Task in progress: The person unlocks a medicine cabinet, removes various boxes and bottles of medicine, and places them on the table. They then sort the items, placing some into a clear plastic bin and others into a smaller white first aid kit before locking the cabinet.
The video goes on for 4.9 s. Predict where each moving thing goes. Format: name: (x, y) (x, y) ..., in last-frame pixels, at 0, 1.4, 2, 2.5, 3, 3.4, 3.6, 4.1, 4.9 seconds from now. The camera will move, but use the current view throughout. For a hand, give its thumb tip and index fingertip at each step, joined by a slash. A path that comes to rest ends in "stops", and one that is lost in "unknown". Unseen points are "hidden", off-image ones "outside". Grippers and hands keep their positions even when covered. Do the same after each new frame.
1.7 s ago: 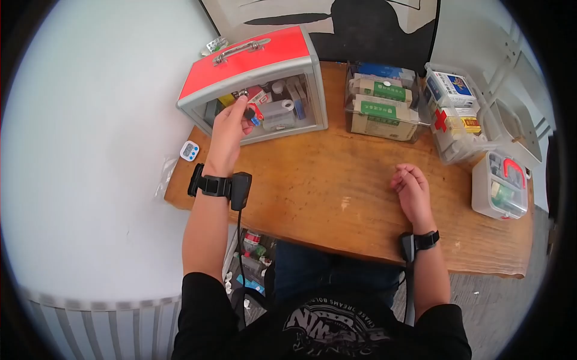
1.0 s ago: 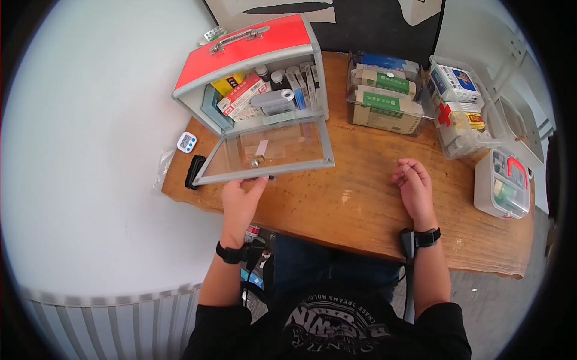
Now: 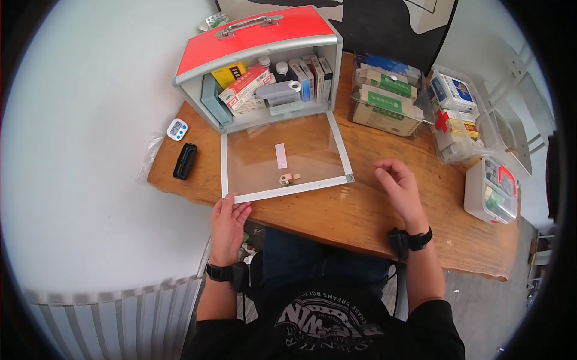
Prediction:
Hello Kitty pill box: (286, 108) hidden (377, 183) (396, 160) stops
translucent gray pill box: (284, 100) hidden (372, 175) (388, 180) stops
gray oblong case: (279, 90) (274, 101) (388, 170) (414, 156) (419, 169) stops
long red and white medicine box: (243, 84) (243, 84) (243, 84) (243, 84) (243, 84) (243, 84) (237, 93) (238, 98) (431, 176)
long red and white medicine box: (248, 90) (248, 90) (248, 90) (248, 90) (248, 90) (248, 90) (244, 101) (243, 108) (439, 175)
left hand: (227, 195)/(237, 194) (212, 157)/(217, 157) (214, 158)/(216, 158) (211, 160)/(215, 159) (211, 159)/(215, 160) (218, 158)/(220, 159) stops
right hand: (378, 171)/(374, 166) (295, 109)/(285, 92) (386, 196)/(393, 158) (404, 163)/(406, 164) (420, 182)/(431, 171) (299, 132)/(288, 108) (268, 94)/(252, 75) (267, 93)/(260, 84) (435, 192)/(447, 182)

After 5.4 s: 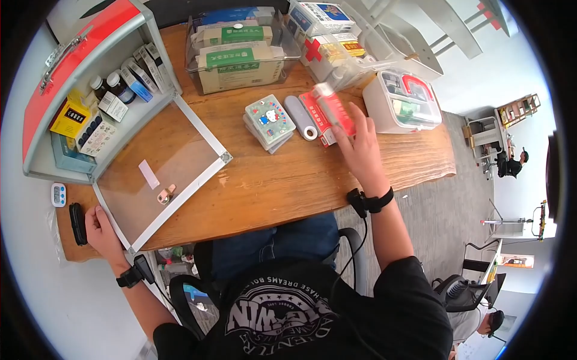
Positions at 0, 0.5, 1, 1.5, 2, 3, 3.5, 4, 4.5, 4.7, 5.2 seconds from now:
long red and white medicine box: (334, 110) (326, 112) (318, 115) (320, 111) stops
yellow and red medicine box: (70, 118) (70, 118) (70, 118) (70, 118) (69, 128) (361, 103) (353, 100) stops
white cartons of blue-capped vials: (95, 134) (95, 134) (95, 134) (95, 134) (95, 134) (95, 134) (95, 134) (90, 136) (93, 138) (94, 141) (87, 155)
right hand: (336, 129)/(352, 107) (324, 137)/(330, 117) (308, 135)/(307, 105) (78, 153)/(65, 124) (72, 133)/(70, 113) (355, 119)/(373, 83) (250, 153)/(230, 98) (102, 137)/(79, 112) (104, 144)/(74, 120) (102, 145)/(73, 123) (102, 173)/(59, 127)

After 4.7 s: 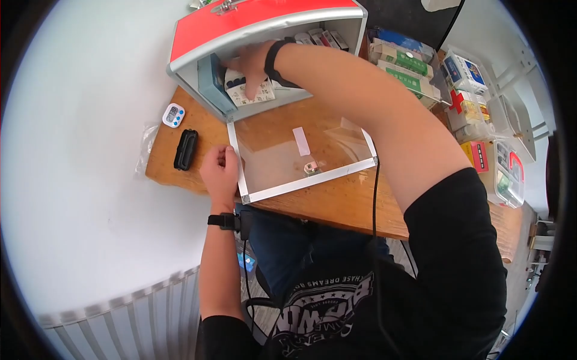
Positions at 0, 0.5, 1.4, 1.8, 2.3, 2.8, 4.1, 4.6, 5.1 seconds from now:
white cartons of blue-capped vials: (247, 86) (266, 93) (394, 130) (383, 127) (374, 125) (390, 126) hidden hidden hidden
large flat blue box: (214, 85) (214, 85) (214, 85) (214, 85) (214, 85) (220, 73) (390, 122) (401, 122) (401, 122)
small white box with barcode: (279, 74) (279, 74) (279, 74) (279, 74) (279, 74) (279, 74) (279, 74) (279, 74) (373, 144)
left hand: (229, 148)/(229, 149) (228, 149)/(228, 148) (235, 145)/(227, 132) (234, 146)/(227, 133) (226, 144)/(222, 134) (233, 91)/(212, 67) (379, 137)/(364, 120) (331, 110)/(316, 74) (372, 157)/(372, 116)
right hand: (257, 94)/(226, 61) (276, 118)/(239, 53) (405, 151)/(383, 94) (396, 147)/(367, 96) (387, 147)/(362, 96) (393, 217)/(394, 199) (418, 204)/(420, 199) stops

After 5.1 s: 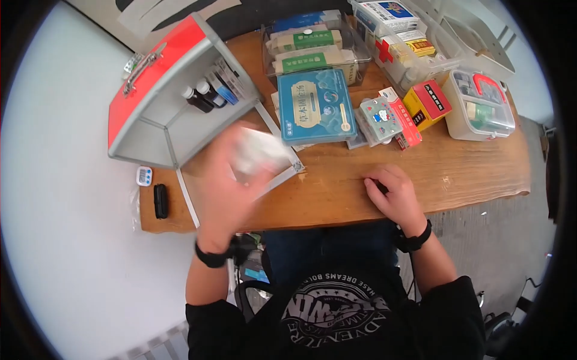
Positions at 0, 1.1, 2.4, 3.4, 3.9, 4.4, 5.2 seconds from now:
small white box with barcode: (258, 153) (355, 154) stops
brown bottle with red and white label: (197, 100) (175, 114) (332, 165) stops
brown bottle with blue label: (211, 94) (192, 112) (352, 181) stops
bunch of slim medicine boxes: (226, 82) (226, 82) (226, 84) (195, 101) (395, 207) (414, 174) (440, 158)
small white bottle with green label: hidden hidden hidden hidden (233, 92) (207, 90) (194, 120)
small white pill bottle: hidden hidden hidden hidden (217, 78) (217, 78) (203, 99)
small white and gray medicine box: hidden hidden hidden hidden (230, 72) (230, 72) (209, 83)
left hand: (267, 164)/(249, 127) (194, 111)/(183, 106) (228, 75)/(202, 66) (187, 99)/(167, 101) (370, 259)/(365, 213) (216, 94)/(200, 75) (202, 81)/(185, 76)
right hand: (370, 182)/(369, 178) (373, 180)/(373, 177) (365, 189)/(369, 173) (372, 188)/(375, 170) (401, 243)/(435, 185) (411, 193)/(435, 167) (431, 174)/(463, 151)

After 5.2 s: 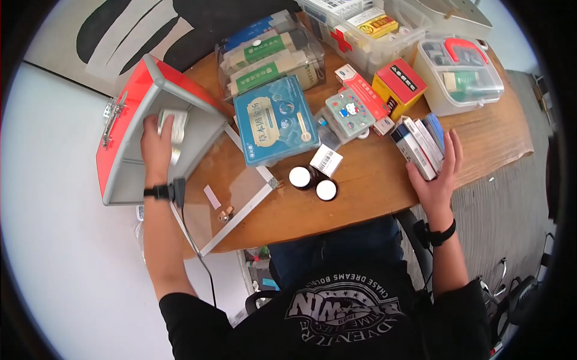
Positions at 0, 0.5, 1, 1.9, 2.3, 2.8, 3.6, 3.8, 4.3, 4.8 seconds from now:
white cartons of blue-capped vials: hidden hidden hidden hidden (249, 166) (250, 148) (259, 144) (260, 142) (180, 194) (166, 159)
large flat blue box: (275, 120) (275, 120) (275, 120) (273, 120) (199, 150) (147, 163) (133, 166) (132, 166) (142, 177) (142, 177)
bunch of slim medicine boxes: (420, 145) (396, 166) stops
small white bottle with green label: (173, 155) hidden hidden (370, 177) stops
small white pill bottle: (175, 135) hidden hidden hidden hidden (382, 163) stops
small white and gray medicine box: (174, 120) (404, 211) (410, 159) hidden hidden (410, 160) stops
left hand: (170, 117)/(155, 115) (393, 229)/(390, 198) (398, 182)/(404, 145) (255, 146)/(249, 148) (175, 177)/(167, 157) (150, 166)/(133, 159) (150, 181)/(139, 167) (150, 181)/(138, 167) (161, 222)/(156, 215) (173, 221)/(171, 214)
right hand: (416, 162)/(446, 132) (408, 241)/(436, 184) (396, 197)/(416, 165) (275, 115)/(290, 78) (226, 158)/(238, 97) (268, 162)/(230, 125) (280, 152)/(226, 134) (280, 149)/(225, 137) (197, 202)/(142, 185) (171, 164)/(140, 157)

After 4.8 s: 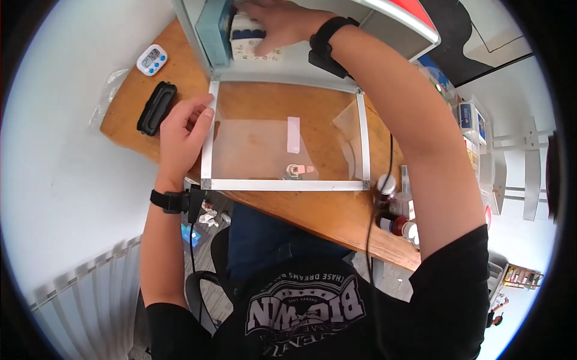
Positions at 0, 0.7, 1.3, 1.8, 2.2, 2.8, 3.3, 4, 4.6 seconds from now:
white cartons of blue-capped vials: (255, 38) (280, 38) stops
small white box with barcode: (413, 207) (413, 207) (413, 207) (413, 207) (413, 207) (413, 207) (413, 207) (393, 184) hidden
brown bottle with red and white label: (386, 187) (371, 232) (366, 221) (358, 180) (344, 129) (302, 29) (313, 21) stops
brown bottle with blue label: (397, 225) (397, 225) (382, 232) (381, 227) (376, 109) (321, 25) (331, 30) stops
left hand: (205, 110)/(207, 99) (351, 256)/(376, 235) (370, 235)/(379, 220) (382, 239)/(395, 222) (395, 111)/(382, 88) (310, 29)/(334, 10) (383, 124)/(390, 93) (383, 195)/(410, 164) (379, 127)/(403, 103)
right hand: (260, 49)/(236, 4) (407, 262)/(409, 239) (383, 248)/(397, 232) (413, 260)/(433, 251) (416, 256)/(441, 248) (410, 249)/(437, 237) (414, 247)/(441, 224) (405, 239)/(421, 222) (411, 240)/(440, 219)

